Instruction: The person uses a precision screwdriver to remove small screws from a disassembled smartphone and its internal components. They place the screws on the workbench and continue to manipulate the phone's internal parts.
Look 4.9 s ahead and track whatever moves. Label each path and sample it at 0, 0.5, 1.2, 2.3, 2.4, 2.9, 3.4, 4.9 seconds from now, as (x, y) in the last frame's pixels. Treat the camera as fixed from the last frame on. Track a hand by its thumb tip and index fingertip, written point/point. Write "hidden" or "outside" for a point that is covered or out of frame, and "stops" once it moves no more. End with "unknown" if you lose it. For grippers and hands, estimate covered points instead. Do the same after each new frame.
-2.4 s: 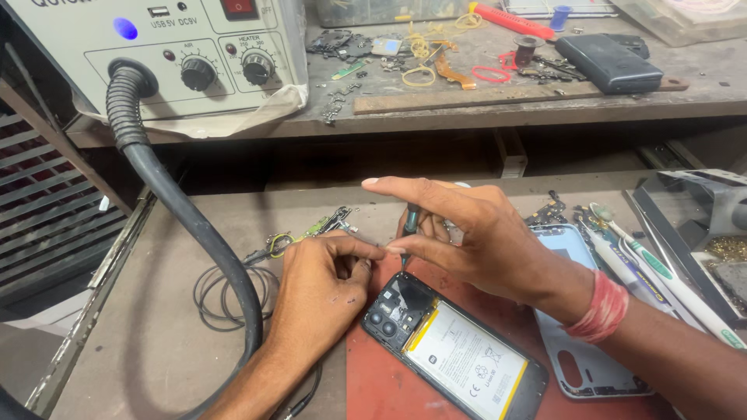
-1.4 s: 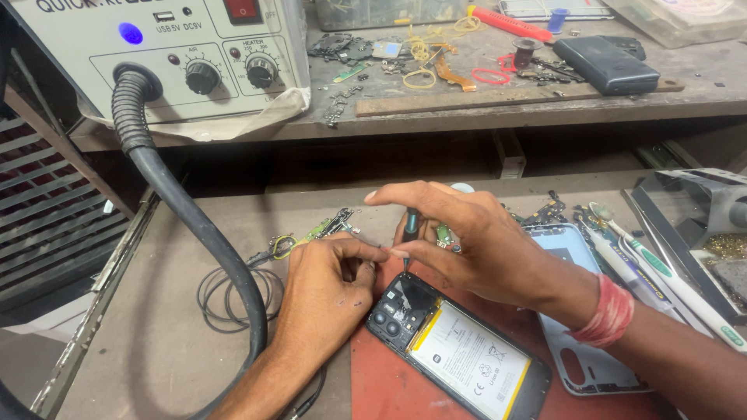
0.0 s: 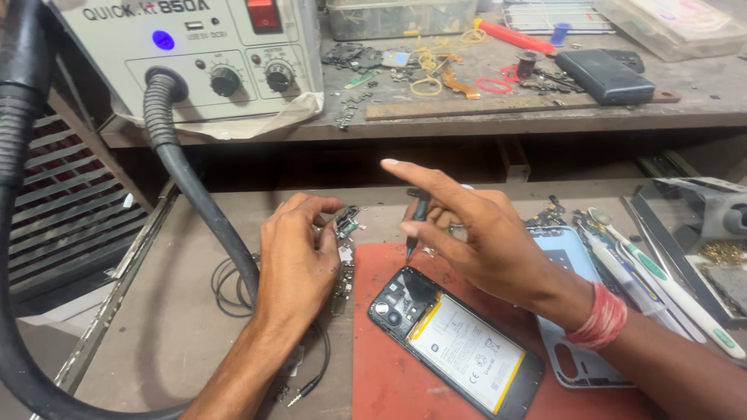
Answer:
black and teal precision screwdriver: (418, 219) (428, 198) (411, 210) (351, 202) (352, 203) (348, 209) (331, 221) (334, 232)
long narrow black circuit board: (343, 218) (343, 218) (343, 218) (343, 218) (343, 218) (330, 225) (321, 232) (314, 225)
left hand: (329, 223)/(337, 203) (303, 219)/(316, 208) (314, 238)/(310, 238) (294, 213)/(290, 209) (295, 214)/(295, 212) (303, 228)/(306, 218) (295, 228)/(301, 217) (296, 225)/(300, 222)
right hand: (407, 231)/(388, 157) (436, 188)/(423, 145) (420, 208)/(404, 173) (361, 199)/(347, 162) (361, 200)/(348, 163) (356, 205)/(340, 168) (336, 222)/(325, 193) (334, 241)/(331, 222)

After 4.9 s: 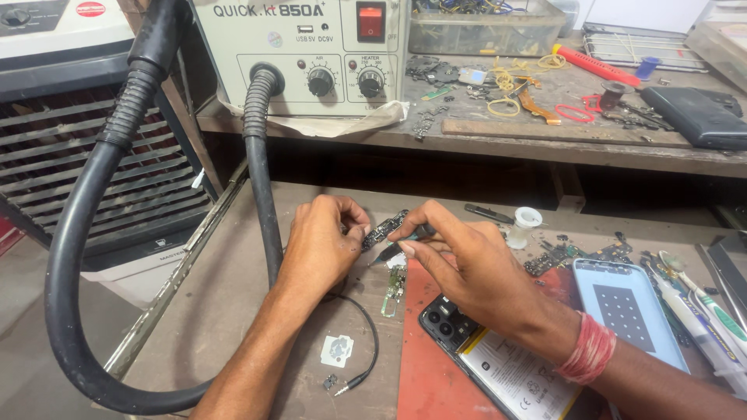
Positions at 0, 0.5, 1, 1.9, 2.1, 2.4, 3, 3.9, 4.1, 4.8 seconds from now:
black and teal precision screwdriver: (404, 240) (452, 227) (486, 226) (493, 229) (494, 231) (499, 230) (509, 231) (517, 229) (517, 229) (517, 242)
opened smartphone with exposed battery: (500, 364) (500, 364) (500, 364) (500, 364) (500, 364) (500, 364) (500, 364) (500, 364) (500, 364) (519, 372)
long narrow black circuit board: (383, 230) (412, 222) stops
left hand: (359, 226)/(363, 224) (383, 241)/(394, 239) (430, 272)/(418, 257) (434, 267)/(429, 262) (432, 272)/(431, 262) (437, 274)/(439, 266) (429, 275)/(437, 265) (439, 306)/(447, 281) (434, 284)/(443, 272) (420, 332)/(466, 300)
right hand: (403, 250)/(402, 230) (462, 228)/(459, 212) (504, 223)/(501, 202) (509, 226)/(505, 206) (507, 231)/(503, 201) (486, 254)/(503, 179) (494, 249)/(517, 174) (501, 247)/(529, 176) (502, 247)/(530, 176) (500, 253)/(524, 179)

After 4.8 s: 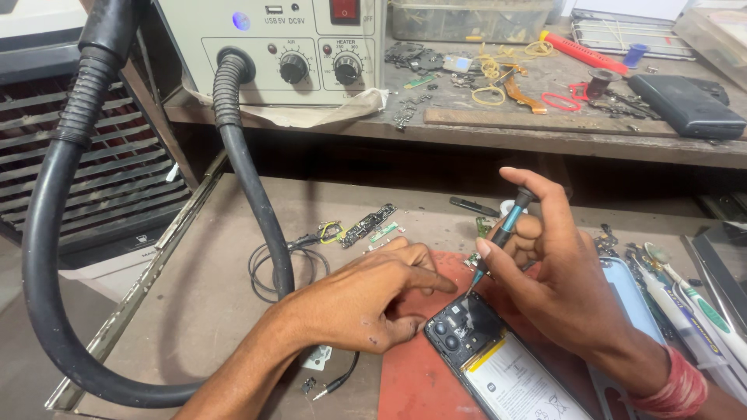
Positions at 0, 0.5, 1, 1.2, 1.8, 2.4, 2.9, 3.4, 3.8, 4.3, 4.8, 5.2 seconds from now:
black and teal precision screwdriver: (502, 236) (503, 242) (507, 238) (507, 229) (510, 225) (507, 228) (508, 226) (553, 229) (572, 232) (576, 232) (575, 232) (569, 223)
left hand: (403, 329)/(451, 295) (432, 361)/(434, 312) (392, 239)/(411, 214) (380, 228)/(394, 205) (363, 251)/(377, 247) (378, 277)/(385, 269) (383, 276)/(384, 268) (442, 248)/(450, 253) (452, 247)/(462, 252) stops
right hand: (485, 247)/(509, 170) (482, 250)/(503, 173) (490, 246)/(514, 173) (488, 242)/(518, 169) (492, 238)/(529, 165) (491, 243)/(523, 167) (491, 242)/(521, 168) (527, 237)/(593, 187) (542, 231)/(618, 203) (546, 231)/(621, 210) (543, 231)/(617, 208) (540, 223)/(609, 183)

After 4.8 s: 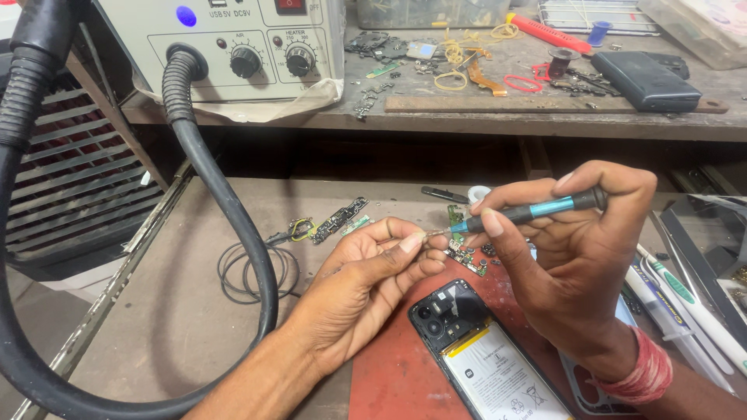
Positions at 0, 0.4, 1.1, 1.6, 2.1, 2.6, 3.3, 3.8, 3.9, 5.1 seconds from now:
black and teal precision screwdriver: (525, 212) (520, 204) (508, 208) (500, 213) (497, 215) (473, 227) (483, 217) (486, 216) (487, 216) (478, 226)
left hand: (411, 238)/(421, 239) (409, 238)/(420, 242) (416, 270)/(428, 240) (420, 263)/(429, 257) (422, 264)/(431, 258) (413, 275)/(425, 268) (419, 269)/(428, 264) (419, 266)/(430, 261) (418, 264)/(432, 260) (388, 290)/(418, 268)
right hand: (496, 214)/(562, 186) (493, 206)/(554, 162) (485, 215)/(539, 165) (477, 221)/(522, 172) (473, 225)/(514, 175) (455, 243)/(480, 180) (465, 236)/(496, 158) (467, 234)/(499, 159) (468, 236)/(500, 162) (460, 247)/(484, 166)

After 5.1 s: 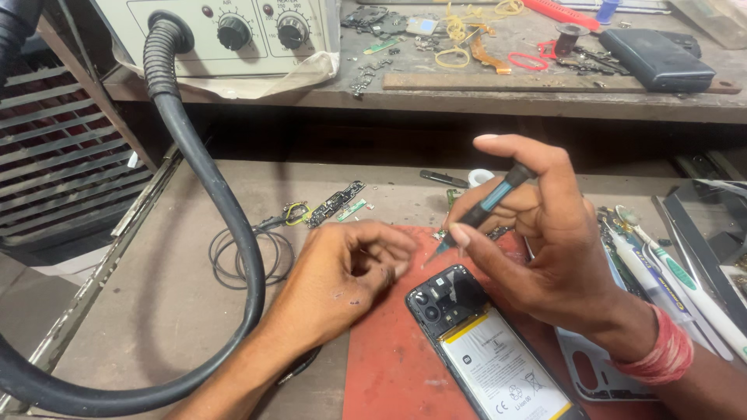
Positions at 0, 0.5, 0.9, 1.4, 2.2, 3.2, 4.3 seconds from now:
black and teal precision screwdriver: (481, 209) (465, 240) (471, 266) (465, 272) (459, 281) (454, 282) (455, 289)
left hand: (385, 275)/(416, 253) (431, 310)/(432, 287) (430, 314)/(428, 282) (428, 312)/(426, 279) (429, 309)/(428, 283) (421, 310)/(424, 283) (422, 313)/(429, 284)
right hand: (461, 230)/(489, 144) (451, 266)/(457, 176) (461, 294)/(460, 203) (457, 296)/(458, 211) (448, 314)/(439, 227) (441, 311)/(422, 232) (437, 321)/(426, 246)

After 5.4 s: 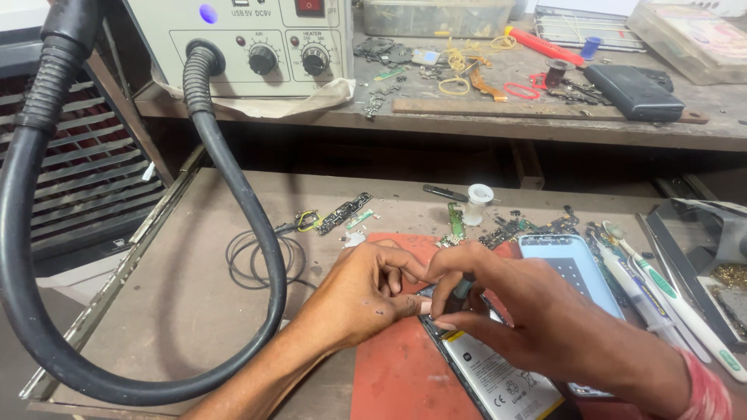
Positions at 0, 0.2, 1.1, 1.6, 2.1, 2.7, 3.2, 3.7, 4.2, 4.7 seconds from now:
black and teal precision screwdriver: (460, 292) (452, 283) (459, 289) (456, 283) (455, 277) (455, 287) (451, 294) stops
left hand: (426, 310)/(427, 287) (431, 312)/(430, 288) (427, 309)/(424, 289) (425, 307)/(433, 284) (450, 276)/(454, 255) (446, 310)/(454, 274) (445, 298)/(452, 269) (444, 299)/(452, 266) (442, 297)/(447, 265) (448, 299)/(451, 273)
right hand: (440, 327)/(426, 272) (441, 321)/(433, 255) (452, 325)/(423, 280) (436, 312)/(407, 249) (441, 326)/(452, 291) (440, 329)/(438, 296) (454, 320)/(437, 296) (449, 323)/(431, 295) stops

